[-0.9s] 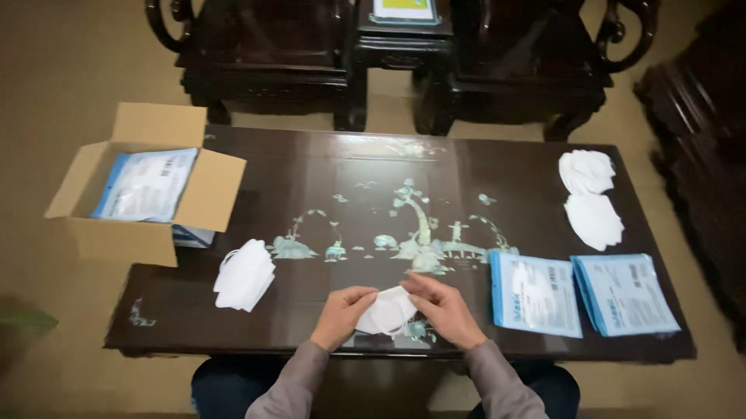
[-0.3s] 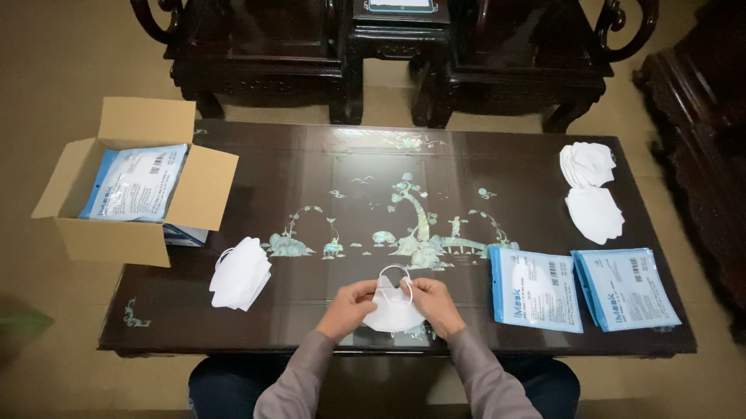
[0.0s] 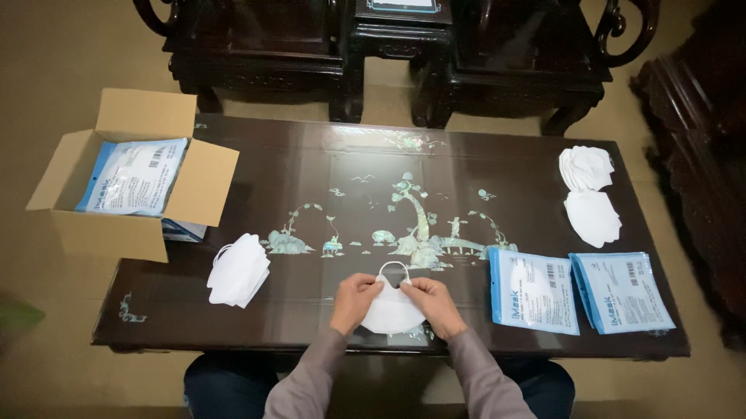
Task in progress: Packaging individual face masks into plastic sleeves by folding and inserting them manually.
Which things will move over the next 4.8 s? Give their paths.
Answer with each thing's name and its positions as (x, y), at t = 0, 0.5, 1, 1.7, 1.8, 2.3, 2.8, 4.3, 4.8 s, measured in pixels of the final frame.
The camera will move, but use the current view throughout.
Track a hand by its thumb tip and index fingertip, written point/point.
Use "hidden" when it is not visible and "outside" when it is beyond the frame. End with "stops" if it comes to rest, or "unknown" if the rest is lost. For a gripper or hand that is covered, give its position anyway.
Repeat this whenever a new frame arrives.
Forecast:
white face mask: (392, 310) (396, 309) (383, 294) (390, 296) (395, 297) (416, 301) (428, 290) hidden hidden
blue and white plastic sleeve: (534, 291) (534, 291) (534, 291) (539, 289) (527, 289) (457, 284) (451, 286) (427, 289) (524, 292)
left hand: (382, 285)/(377, 281) (394, 304)/(388, 289) (386, 283)/(386, 280) (387, 284)/(389, 286) (393, 286)/(395, 286) (410, 290)/(410, 302) (415, 275)/(430, 288) (398, 295)/(396, 270) (363, 286)/(353, 261)
right hand: (399, 288)/(400, 291) (400, 300)/(400, 287) (398, 290)/(397, 292) (506, 293)/(511, 298) (495, 294)/(501, 295) (444, 299)/(449, 300) (429, 306)/(436, 310) (420, 290)/(432, 266) (509, 284)/(524, 273)

